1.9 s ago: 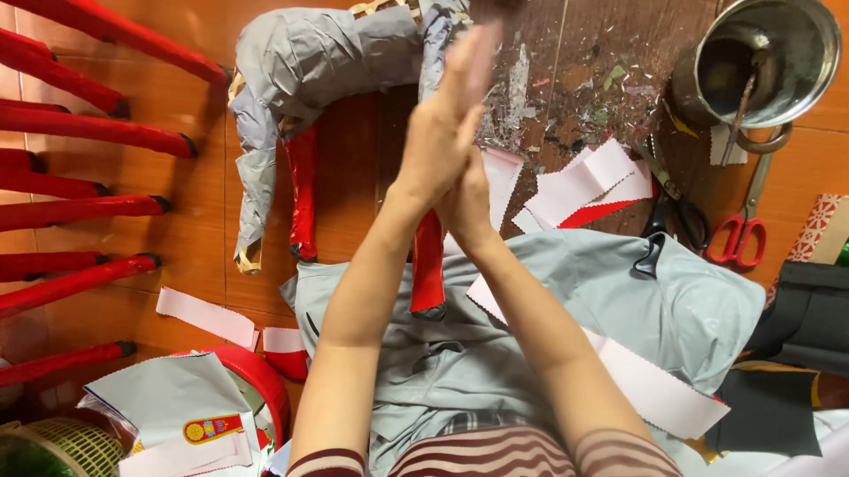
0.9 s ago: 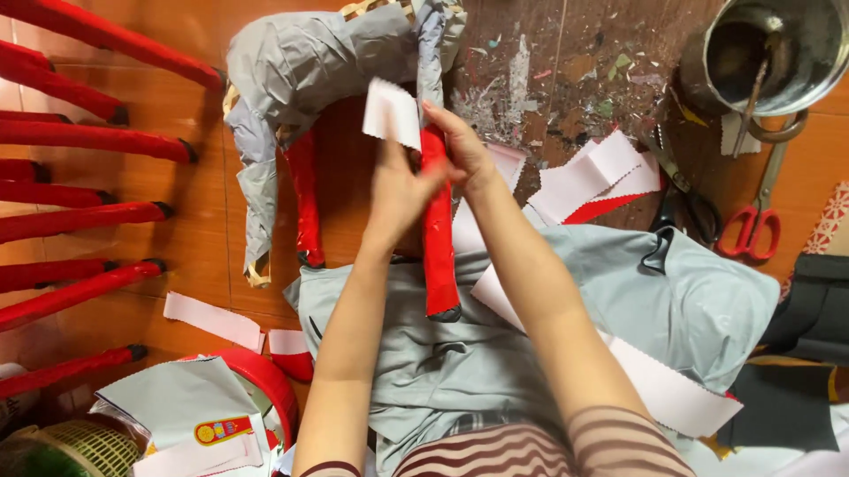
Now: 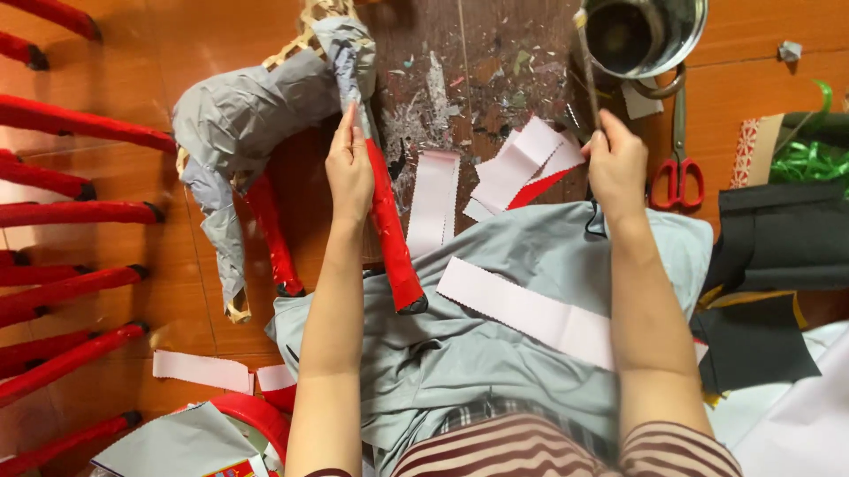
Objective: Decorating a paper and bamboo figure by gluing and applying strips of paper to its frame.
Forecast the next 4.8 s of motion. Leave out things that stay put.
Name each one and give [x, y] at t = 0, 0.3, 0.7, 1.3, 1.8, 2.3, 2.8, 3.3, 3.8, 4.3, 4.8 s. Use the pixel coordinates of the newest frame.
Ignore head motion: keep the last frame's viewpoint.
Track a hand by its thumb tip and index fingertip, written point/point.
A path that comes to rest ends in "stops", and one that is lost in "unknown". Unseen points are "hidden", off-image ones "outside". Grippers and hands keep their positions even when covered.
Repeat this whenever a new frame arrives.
paper and bamboo horse figure: [272, 99] [277, 93] [276, 94] [272, 96] [282, 88] [284, 83] [279, 107] [437, 122] [445, 123] stops
short red paper strip: [363, 122] [362, 124] [361, 119] [379, 118] [394, 118] [379, 119] [378, 145] hidden hidden hidden hidden
glue brush: [588, 77] [444, 135] [402, 165] [654, 75] [654, 75] [654, 75] [654, 75] hidden hidden hidden hidden
left hand: [358, 129]/[351, 102] [340, 125]/[352, 102] [366, 151]/[360, 101] [374, 129]/[357, 84] [358, 109]/[369, 92] [394, 135]/[359, 110] [289, 312]/[297, 295] [364, 241]/[355, 225] [422, 235]/[419, 221] [427, 248]/[424, 230] [309, 325]/[310, 325]
right hand: [597, 131]/[600, 108] [494, 180]/[482, 158] [465, 191]/[447, 172] [642, 85]/[633, 83] [407, 125]/[406, 131] [391, 110]/[388, 104] [405, 194]/[381, 212] [610, 187]/[597, 159] [461, 226]/[448, 221] [455, 253]/[449, 268] [391, 446]/[382, 442]

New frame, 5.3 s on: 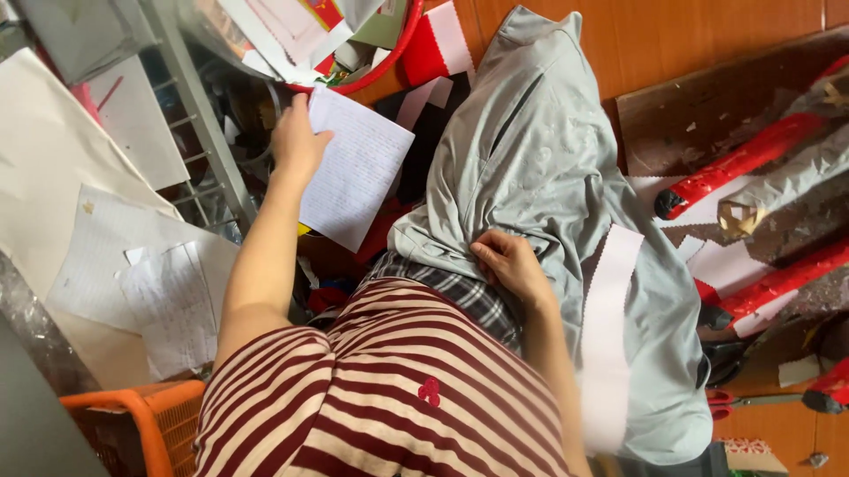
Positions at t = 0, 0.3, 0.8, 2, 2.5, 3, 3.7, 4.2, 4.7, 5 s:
paper and bamboo horse figure: [796, 179] [796, 179] [796, 179] [796, 179] outside outside outside [797, 113] [809, 104] [803, 114]
stack of lined notebook pages: [352, 166] [366, 156] [519, 241] [491, 229] stops
single lined white paper sheet: hidden hidden hidden [615, 229] [731, 211] [724, 194] [760, 175] [707, 221] [711, 213] [738, 206]
left hand: [332, 135]/[308, 102] [345, 122]/[358, 107] [514, 175]/[538, 139] [542, 109]/[559, 82] outside/[801, 135] outside/[808, 126] [742, 186]/[756, 152] [734, 207]/[726, 209] [724, 205]/[729, 202] [732, 209]/[727, 228]
right hand: [473, 246]/[475, 253] [503, 233]/[504, 235] [587, 195]/[587, 198] [720, 229]/[710, 236] [831, 247]/[842, 257] [795, 164]/outside [785, 180]/[745, 176] [718, 257]/[701, 245] [704, 232]/[711, 217] [695, 236]/[750, 224]

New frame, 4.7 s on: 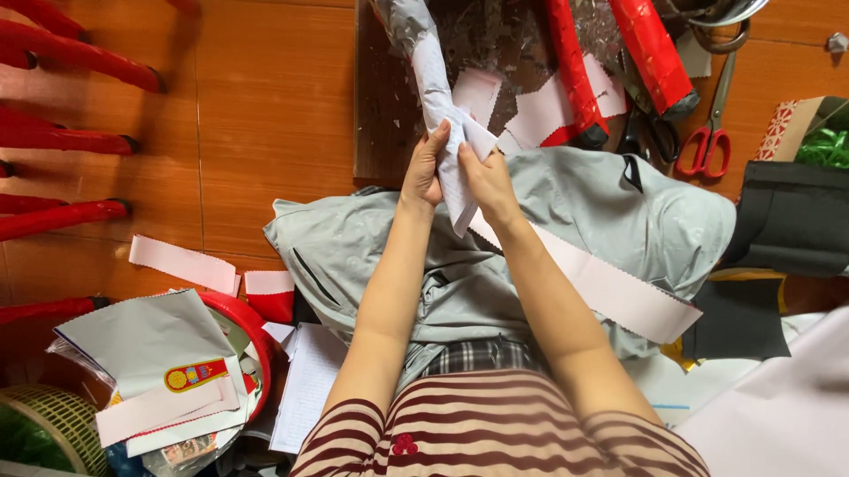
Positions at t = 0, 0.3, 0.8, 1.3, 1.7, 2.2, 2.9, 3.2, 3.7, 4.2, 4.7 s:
paper and bamboo horse figure: [418, 27] [419, 35] [430, 37] [426, 32] [426, 33] [426, 35] [425, 47] [426, 48] [430, 58] [396, 26] outside
single lined white paper sheet: [451, 133] [440, 119] [440, 113] [437, 101] [434, 91] [433, 92] [432, 93] [430, 89] [433, 93] [414, 74] [423, 90]
black paper sheets: [793, 219] [793, 219] [793, 219] [793, 219] [793, 219] [793, 219] [793, 219] [793, 219] [793, 219] [793, 219] [834, 165]
left hand: [445, 124]/[452, 113] [446, 122]/[469, 123] [449, 126]/[456, 112] [453, 129]/[458, 114] [446, 117]/[452, 107] [455, 120]/[450, 107] [455, 118]/[455, 114] [452, 111]/[457, 109] [450, 106]/[461, 109] [410, 94]/[419, 101] [388, 103]/[398, 103]
right hand: [460, 145]/[456, 132] [453, 158]/[453, 120] [450, 180]/[463, 139] [463, 166]/[451, 157] [453, 153]/[452, 144] [462, 128]/[462, 130] [463, 125]/[463, 152] [457, 118]/[470, 100] [459, 118]/[458, 112] [758, 168]/[765, 166] [763, 168]/[797, 165]

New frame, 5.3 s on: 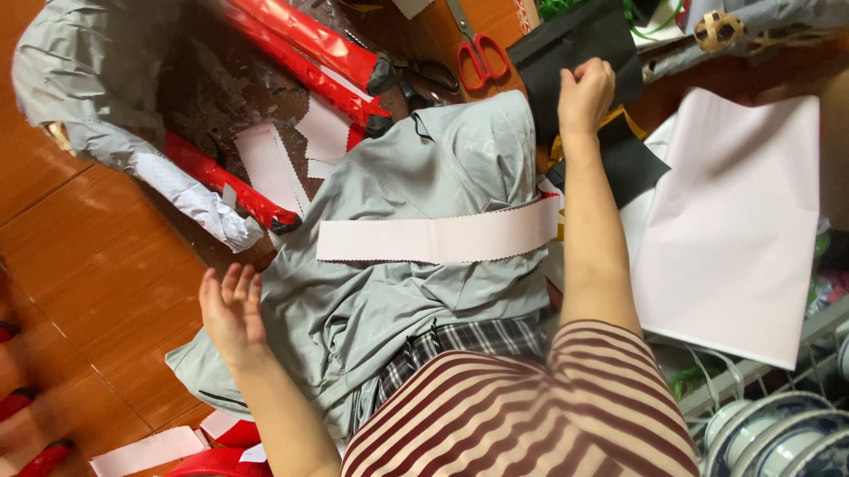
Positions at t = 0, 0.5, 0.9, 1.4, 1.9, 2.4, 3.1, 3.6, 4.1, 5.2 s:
paper and bamboo horse figure: [93, 73] [93, 73] [93, 73] [93, 73] [93, 73] [93, 73] [93, 73] [93, 73] [93, 73] [211, 152]
single lined white paper sheet: [199, 203] [199, 203] [199, 203] [199, 203] [199, 203] [199, 203] [199, 203] [199, 203] [199, 203] [219, 191]
black paper piece: hidden hidden hidden hidden hidden [316, 236] [321, 242] [319, 245] [305, 244] [251, 233]
black paper sheets: [573, 60] [572, 71] [575, 61] [569, 81] [448, 176] [260, 321] [449, 199] [542, 87] [479, 150] [479, 150]
left hand: [209, 281]/[213, 269] [393, 346]/[404, 339] [358, 318]/[364, 296] [352, 317]/[357, 295] [356, 314]/[360, 285] [330, 267]/[336, 249] [308, 270]/[308, 253] [286, 273]/[291, 256] [270, 261]/[285, 241] [289, 240]/[282, 223]
right hand: [562, 68]/[575, 74] [581, 76]/[585, 83] [536, 71]/[543, 65] [584, 71]/[593, 79] [655, 77]/[655, 79] [340, 229]/[324, 213] [534, 160]/[522, 143] [573, 115]/[584, 96] [322, 219]/[314, 203] [272, 222]/[266, 215]

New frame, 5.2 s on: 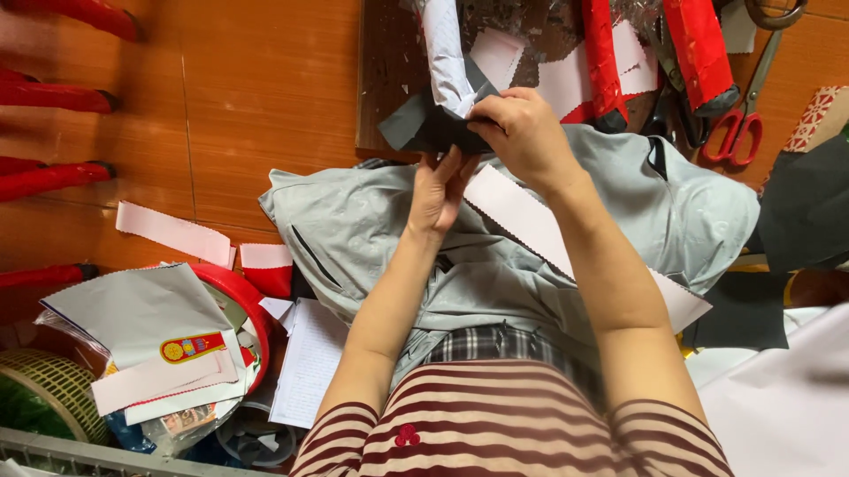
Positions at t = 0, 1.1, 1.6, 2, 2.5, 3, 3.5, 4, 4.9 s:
paper and bamboo horse figure: [442, 20] [448, 31] [447, 34] [437, 29] [423, 15] [430, 20] [432, 29] [420, 17] outside
single lined white paper sheet: [448, 64] [452, 56] [450, 55] [441, 54] [434, 51] [441, 55] [440, 62] [431, 59] [421, 81]
black paper piece: [435, 122] [445, 125] [470, 128] [484, 123] [469, 120] [461, 127] [460, 131] [446, 129] [439, 149]
long red paper strip with white back: [537, 223] [537, 223] [537, 223] [537, 223] [537, 223] [537, 223] [537, 223] [537, 223] [602, 282]
left hand: [455, 150]/[453, 130] [455, 130]/[463, 118] [463, 98]/[442, 65] [468, 97]/[446, 67] [466, 101]/[449, 80] [461, 101]/[470, 103] [470, 105]/[469, 88] [457, 109]/[460, 114] [448, 123]/[448, 128]
right hand: [473, 126]/[475, 116] [452, 79]/[473, 45] [451, 85]/[472, 48] [550, 79]/[540, 72] [478, 116]/[485, 116] [466, 105]/[475, 86] [479, 101]/[469, 65] [465, 161]/[455, 91] [530, 218]/[526, 207]

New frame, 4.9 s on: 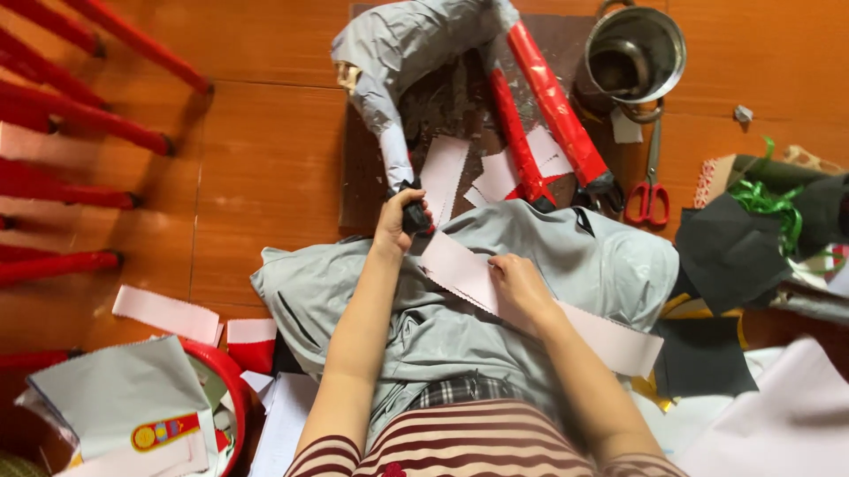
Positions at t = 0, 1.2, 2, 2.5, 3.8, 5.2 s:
paper and bamboo horse figure: [424, 37] [426, 19] [421, 28] [387, 99] [393, 110] [399, 77]
single lined white paper sheet: [397, 159] [399, 155] [406, 155] [399, 126] [409, 142] [411, 152]
black paper piece: [413, 212] [414, 203] [419, 207] [415, 191] hidden hidden
long red paper strip with white back: [544, 302] [672, 23] [640, 92] [467, 172] [437, 158] [487, 170]
left hand: [419, 191]/[420, 195] [421, 189]/[425, 179] [424, 187]/[430, 178] [413, 168]/[429, 171] [405, 191]/[409, 184] [442, 204]/[432, 186]
right hand: [494, 269]/[490, 260] [672, 23]/[678, 13] [624, 46]/[604, 24] [426, 180]/[405, 161] [462, 181]/[454, 184] [460, 193]/[466, 181]

